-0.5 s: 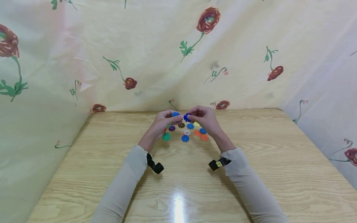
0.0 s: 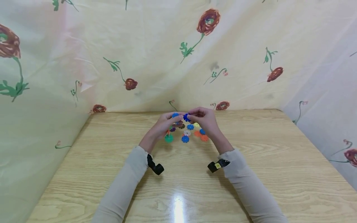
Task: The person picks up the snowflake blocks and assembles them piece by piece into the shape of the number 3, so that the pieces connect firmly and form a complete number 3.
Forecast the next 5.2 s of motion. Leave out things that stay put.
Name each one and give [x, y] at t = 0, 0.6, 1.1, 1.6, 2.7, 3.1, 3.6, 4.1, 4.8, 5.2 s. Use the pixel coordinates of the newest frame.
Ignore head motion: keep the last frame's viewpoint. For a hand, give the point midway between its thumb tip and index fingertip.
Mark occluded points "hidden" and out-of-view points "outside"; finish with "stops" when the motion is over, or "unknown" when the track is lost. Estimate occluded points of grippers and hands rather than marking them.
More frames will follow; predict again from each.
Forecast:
multicolored snowflake block chain: [171, 126] [169, 126] [170, 127] [169, 128] [169, 127] [170, 128] [175, 134] [175, 136] [171, 134] [172, 134]
dark blue snowflake block: [187, 117] [185, 116] [185, 117] [185, 118] [183, 114] [184, 115] [181, 118] stops
blue snowflake block: [185, 139] [185, 139] [185, 139] [186, 139] [190, 118] [190, 116] [187, 118] stops
right hand: [194, 114] [194, 117] [193, 136] [191, 141] [196, 118] [195, 116] [194, 117] [192, 120] stops

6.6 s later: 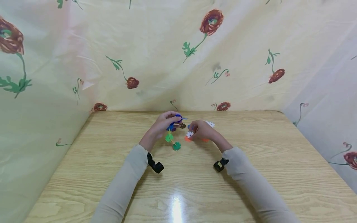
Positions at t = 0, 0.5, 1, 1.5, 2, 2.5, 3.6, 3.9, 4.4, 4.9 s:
multicolored snowflake block chain: [170, 133] [170, 133] [170, 134] [170, 134] [170, 135] [171, 135] [173, 135] [175, 136] [174, 140] [173, 140]
dark blue snowflake block: [178, 117] [179, 117] [179, 118] [179, 118] [179, 119] [180, 119] [180, 119] [179, 119] [177, 126] [176, 127]
white snowflake block: [190, 134] [192, 124] [191, 120] [191, 120] [191, 120] [191, 121] [190, 119] [189, 119] [188, 121] [187, 121]
right hand: [195, 135] [198, 123] [198, 119] [197, 119] [197, 119] [197, 119] [196, 117] [197, 117] [195, 119] [194, 119]

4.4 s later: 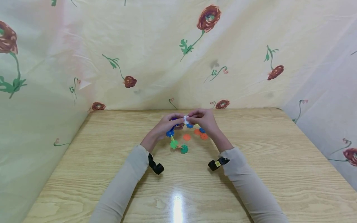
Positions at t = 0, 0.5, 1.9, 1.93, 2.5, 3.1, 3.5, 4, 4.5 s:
orange snowflake block: [187, 137] [187, 137] [187, 137] [187, 137] [189, 133] [189, 120] stops
right hand: [193, 117] [193, 117] [192, 139] [193, 139] [195, 132] [194, 119] [193, 118] stops

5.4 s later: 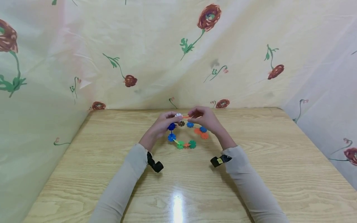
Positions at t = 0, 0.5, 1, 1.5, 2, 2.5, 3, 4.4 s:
orange snowflake block: [204, 135] [204, 135] [203, 135] [198, 127] [194, 117] [192, 120] [190, 119] [187, 119]
right hand: [194, 118] [208, 130] [210, 136] [205, 126] [199, 116] [198, 118] [197, 118] [195, 117]

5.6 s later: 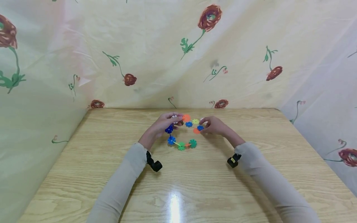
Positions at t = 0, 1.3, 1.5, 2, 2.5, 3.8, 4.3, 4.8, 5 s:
white snowflake block: [174, 118] [174, 119] [174, 119] [174, 120] [173, 118] [173, 119] [172, 125] stops
blue snowflake block: [200, 128] [195, 119] [193, 116] [192, 115] [191, 118] [191, 118] [188, 118] stops
right hand: [206, 129] [201, 118] [199, 115] [197, 116] [197, 118] [196, 117] [192, 117] stops

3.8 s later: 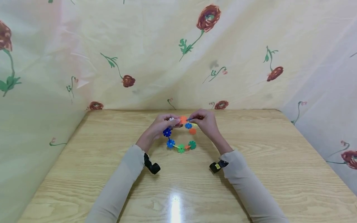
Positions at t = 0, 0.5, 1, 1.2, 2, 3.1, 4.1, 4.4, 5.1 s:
dark blue snowflake block: [167, 133] [166, 136] [165, 137] [165, 137] [162, 136] stops
white snowflake block: [172, 121] [171, 126] [170, 128] [170, 127] [167, 126] stops
orange snowflake block: [184, 120] [181, 121] [180, 122] [180, 122] [177, 119] [177, 122] stops
blue snowflake block: [190, 120] [187, 120] [187, 121] [186, 121] [182, 117] [183, 120] stops
orange snowflake block: [192, 131] [192, 131] [192, 131] [192, 131] [192, 131] [190, 129] [189, 119] stops
right hand: [195, 119] [192, 119] [191, 120] [191, 121] [194, 123] [197, 127] [196, 118] stops

